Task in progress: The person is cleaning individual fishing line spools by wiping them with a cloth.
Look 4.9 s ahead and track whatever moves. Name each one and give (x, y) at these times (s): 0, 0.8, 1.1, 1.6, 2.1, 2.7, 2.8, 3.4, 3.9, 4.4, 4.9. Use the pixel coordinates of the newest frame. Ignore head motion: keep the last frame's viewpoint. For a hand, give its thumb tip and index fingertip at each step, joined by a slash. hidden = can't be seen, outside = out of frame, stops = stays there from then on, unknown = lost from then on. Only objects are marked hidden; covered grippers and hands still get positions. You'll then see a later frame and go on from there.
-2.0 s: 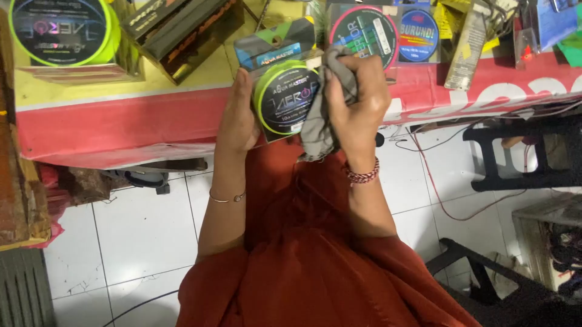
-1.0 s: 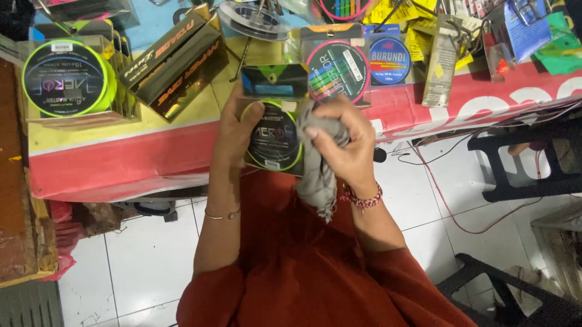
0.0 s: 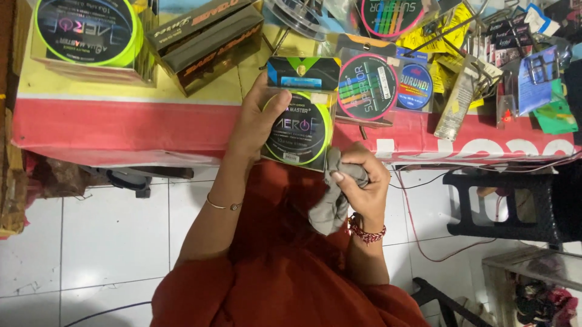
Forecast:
neon green Aqua Master fishing line spool pack: (299, 120) (300, 123) (298, 117) (299, 117) (297, 99) (296, 94) (295, 93) (296, 94) (298, 94) (275, 101) (298, 110)
gray striped cloth: (335, 193) (334, 170) (335, 158) (330, 170) (311, 169) (283, 166) (282, 169) (295, 167) (302, 168) (286, 173) (298, 178)
left hand: (288, 96)/(290, 70) (294, 101)/(293, 69) (288, 97)/(287, 73) (289, 97)/(290, 77) (275, 79)/(274, 64) (269, 81)/(268, 62) (266, 81)/(266, 63) (273, 80)/(270, 62) (245, 75)/(287, 67) (284, 96)/(297, 88) (292, 104)/(298, 80)
right hand: (332, 170)/(339, 164) (334, 141)/(342, 132) (340, 125)/(347, 116) (338, 141)/(345, 133) (324, 155)/(339, 153) (283, 156)/(294, 154) (282, 157)/(291, 155) (303, 153)/(313, 149) (312, 144)/(321, 140) (292, 143)/(303, 132) (301, 173)/(313, 166)

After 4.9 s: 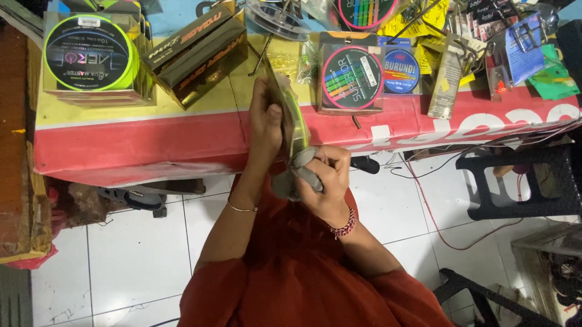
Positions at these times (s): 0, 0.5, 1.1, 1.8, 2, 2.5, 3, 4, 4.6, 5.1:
neon green Aqua Master fishing line spool pack: (286, 111) (285, 108) (287, 103) (291, 100) (295, 102) (276, 90) (283, 101) (280, 103) (296, 103) (296, 106)
gray striped cloth: (295, 174) (296, 176) (310, 180) (317, 168) (317, 151) (299, 166) (302, 165) (292, 166) (277, 158) (294, 149)
left hand: (278, 106)/(283, 83) (271, 101)/(276, 76) (271, 100)/(269, 73) (294, 109)/(281, 76) (298, 110)/(289, 86) (293, 136)/(240, 61) (266, 111)/(302, 96) (252, 105)/(284, 86) (266, 118)/(279, 112) (264, 117)/(288, 112)
right hand: (297, 170)/(307, 161) (302, 168)/(310, 165) (315, 169)/(329, 161) (318, 145)/(333, 135) (320, 134)/(340, 123) (305, 157)/(311, 144) (303, 156)/(308, 152) (289, 159)/(294, 156) (275, 162)/(276, 153) (291, 138)/(291, 122)

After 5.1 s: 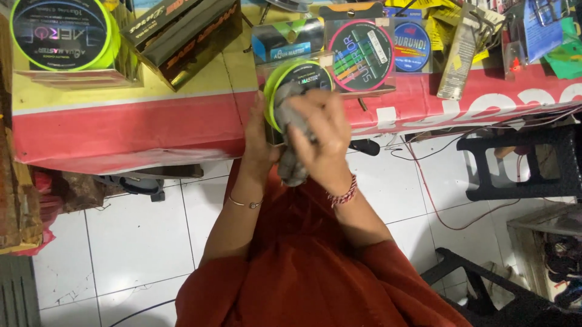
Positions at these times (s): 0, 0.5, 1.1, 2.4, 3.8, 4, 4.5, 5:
neon green Aqua Master fishing line spool pack: (295, 84) (298, 85) (295, 93) (293, 92) outside outside outside outside
gray striped cloth: (293, 132) (303, 122) (299, 148) (320, 132) outside outside outside outside
left hand: (260, 97)/(286, 90) (266, 108)/(295, 96) (263, 99)/(291, 89) (259, 107)/(292, 82) outside outside outside outside
right hand: (289, 120)/(290, 102) (304, 89)/(309, 74) (303, 139)/(302, 125) (333, 109)/(331, 95) outside outside outside outside

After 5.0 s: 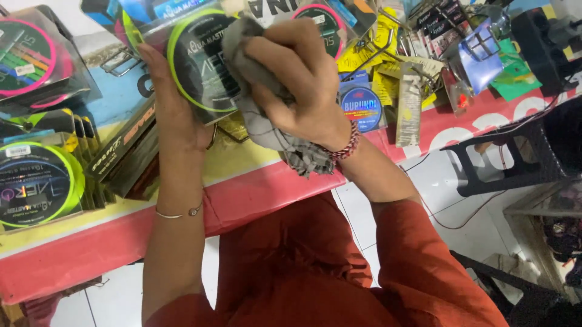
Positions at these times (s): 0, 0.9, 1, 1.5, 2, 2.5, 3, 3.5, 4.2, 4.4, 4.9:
neon green Aqua Master fishing line spool pack: (205, 55) (249, 56) (255, 55) (245, 55) (242, 49) (258, 49) (239, 54) (229, 57) stops
gray striped cloth: (268, 104) (271, 129) (268, 126) (278, 108) (276, 107) (266, 128) (268, 133) (279, 110) (284, 110) (290, 108) (287, 112)
left hand: (142, 51)/(204, 25) (209, 77)/(217, 49) (203, 61)/(212, 48) (195, 62)/(205, 50) (194, 58)/(216, 47) (230, 82)/(249, 61) (235, 89)/(199, 54) (236, 90)/(189, 48) (240, 65)/(221, 42) (239, 66)/(207, 36) (242, 69)/(223, 39)
right hand: (261, 67)/(250, 45) (238, 110)/(225, 90) (246, 94)/(235, 74) (267, 53)/(264, 33) (270, 58)/(262, 32) (243, 105)/(235, 83) (251, 92)/(233, 84) (271, 55)/(258, 32) (278, 302)/(239, 306) (281, 301)/(242, 314) (274, 302)/(246, 313)

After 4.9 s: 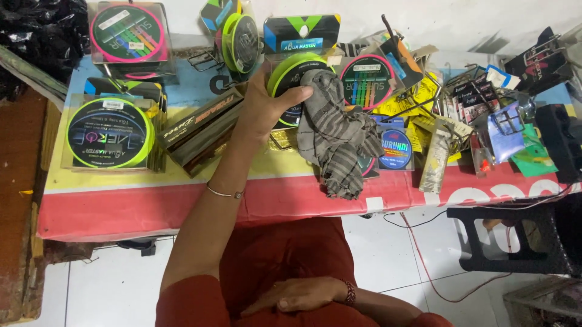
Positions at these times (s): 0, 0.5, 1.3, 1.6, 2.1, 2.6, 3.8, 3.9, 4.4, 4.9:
neon green Aqua Master fishing line spool pack: (300, 76) (299, 78) (288, 74) (288, 75) (293, 76) (298, 78) (304, 79) (299, 77) (296, 76) (293, 80)
gray striped cloth: (335, 134) (334, 135) (323, 147) (324, 136) (323, 138) (323, 144) (324, 143) (324, 142) (326, 141) (323, 154)
left hand: (310, 90)/(299, 65) (321, 88)/(284, 55) (244, 65)/(247, 53) (243, 65)/(244, 57) (246, 65)/(251, 56) (258, 70)/(260, 61) (269, 64)/(300, 69) (259, 63)/(269, 54) (249, 61)/(251, 54) (252, 62)/(258, 59)
right hand: (280, 305)/(246, 313) (316, 252)/(299, 237) (290, 92)/(295, 80) (322, 73)/(325, 60) (325, 77)/(329, 63) (325, 77)/(332, 64) (326, 74)/(332, 59) (330, 74)/(335, 58) (341, 71)/(343, 52) (311, 99)/(311, 82)

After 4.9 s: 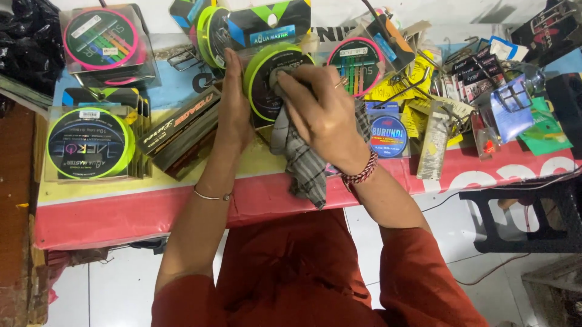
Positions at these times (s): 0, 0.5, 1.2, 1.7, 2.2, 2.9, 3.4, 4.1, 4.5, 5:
neon green Aqua Master fishing line spool pack: (276, 71) (275, 71) (277, 69) (273, 68) (284, 68) (286, 66) (297, 68) (294, 69) (291, 66) (277, 63)
gray striped cloth: (305, 148) (305, 139) (300, 151) (297, 151) (291, 154) (296, 137) (298, 137) (294, 147) (294, 152) (289, 155)
left hand: (225, 57)/(240, 52) (225, 63)/(229, 52) (224, 58)/(227, 48) (226, 65)/(220, 49) (229, 59)/(258, 46) (237, 59)/(265, 45) (262, 71)/(266, 55) (250, 64)/(260, 58) (248, 61)/(257, 51) (230, 59)/(273, 69)
right hand: (287, 91)/(285, 73) (301, 66)/(306, 54) (271, 101)/(275, 92) (282, 97)/(281, 95) (275, 112)/(273, 95) (307, 71)/(309, 54) (306, 73)/(306, 56) (282, 89)/(282, 81) (273, 114)/(270, 93) (267, 119)/(265, 104)

